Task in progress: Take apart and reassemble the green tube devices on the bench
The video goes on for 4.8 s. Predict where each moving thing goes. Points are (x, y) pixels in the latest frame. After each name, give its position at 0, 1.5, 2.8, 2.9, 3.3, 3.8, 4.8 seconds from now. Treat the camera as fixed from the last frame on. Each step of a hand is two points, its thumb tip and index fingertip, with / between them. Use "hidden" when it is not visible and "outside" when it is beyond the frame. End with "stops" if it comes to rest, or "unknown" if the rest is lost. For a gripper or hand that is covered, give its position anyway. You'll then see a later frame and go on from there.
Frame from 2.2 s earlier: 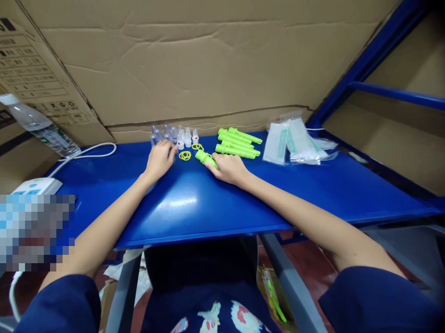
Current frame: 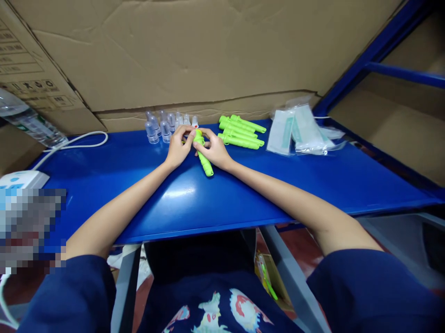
right hand: (192, 142)/(193, 129) (191, 150)/(194, 137) (191, 151)/(196, 135) (190, 150)/(197, 136) (190, 148)/(196, 135) (193, 143)/(202, 134) (192, 145)/(205, 137)

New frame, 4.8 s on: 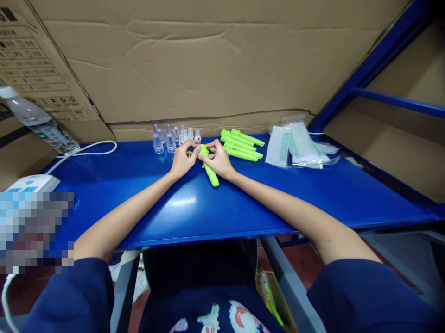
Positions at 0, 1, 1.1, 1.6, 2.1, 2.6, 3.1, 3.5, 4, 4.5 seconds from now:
right hand: (195, 155)/(208, 149) (195, 155)/(204, 150) (195, 154)/(203, 150) (196, 155)/(203, 149) (195, 155)/(198, 146) (197, 152)/(199, 146) (196, 153)/(207, 151) (197, 151)/(210, 151) (197, 151)/(210, 150) (199, 150)/(209, 145)

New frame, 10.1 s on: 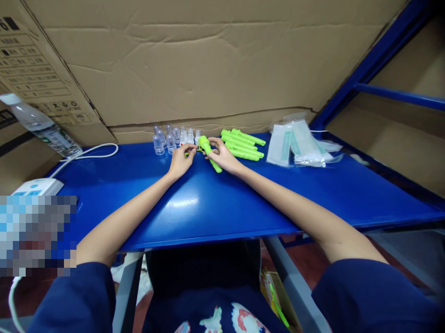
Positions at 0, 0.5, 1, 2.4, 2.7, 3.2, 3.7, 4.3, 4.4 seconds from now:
green plastic tube device: (241, 154) (241, 154) (240, 152) (232, 150) (228, 148) (221, 152) stops
left hand: (194, 150)/(198, 149) (190, 155)/(196, 151) (201, 156)/(203, 152) (203, 156)/(202, 155) (201, 152)/(201, 151) (202, 154)/(202, 150) (200, 156)/(202, 153) (202, 153)/(205, 156) (201, 153)/(203, 156)
right hand: (206, 154)/(207, 141) (205, 159)/(206, 148) (225, 146)/(223, 140) (216, 144)/(224, 136) (212, 143)/(218, 134) (207, 154)/(210, 152) (203, 162)/(211, 159) (210, 156)/(209, 149) (209, 156)/(209, 151)

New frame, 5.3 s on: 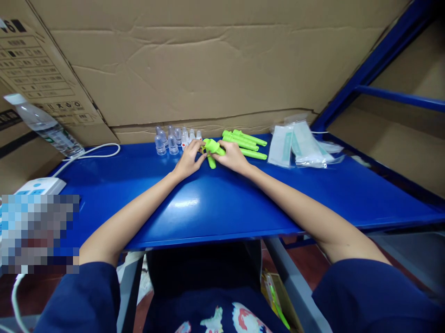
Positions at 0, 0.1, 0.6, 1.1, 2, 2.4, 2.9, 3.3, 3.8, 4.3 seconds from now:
left hand: (206, 154)/(208, 148) (209, 157)/(209, 147) (204, 148)/(203, 141) (208, 152)/(210, 143) (209, 154)/(211, 144) (209, 154)/(213, 143) (210, 154)/(213, 144) stops

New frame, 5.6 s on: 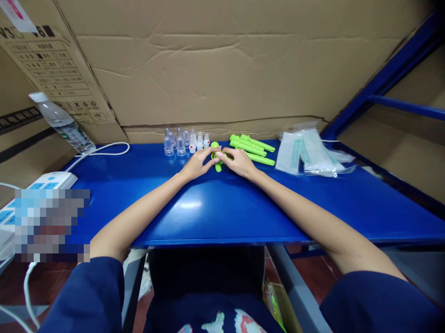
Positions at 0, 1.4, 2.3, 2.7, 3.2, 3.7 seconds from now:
left hand: (219, 160)/(222, 151) (214, 149)/(210, 149) (214, 150)/(209, 153) (214, 150)/(210, 153) (213, 150)/(211, 153) (217, 153)/(222, 141)
right hand: (216, 153)/(219, 160) (214, 154)/(212, 140) (213, 153)/(216, 147) (213, 152)/(219, 150) (213, 150)/(219, 147) (213, 153)/(217, 143)

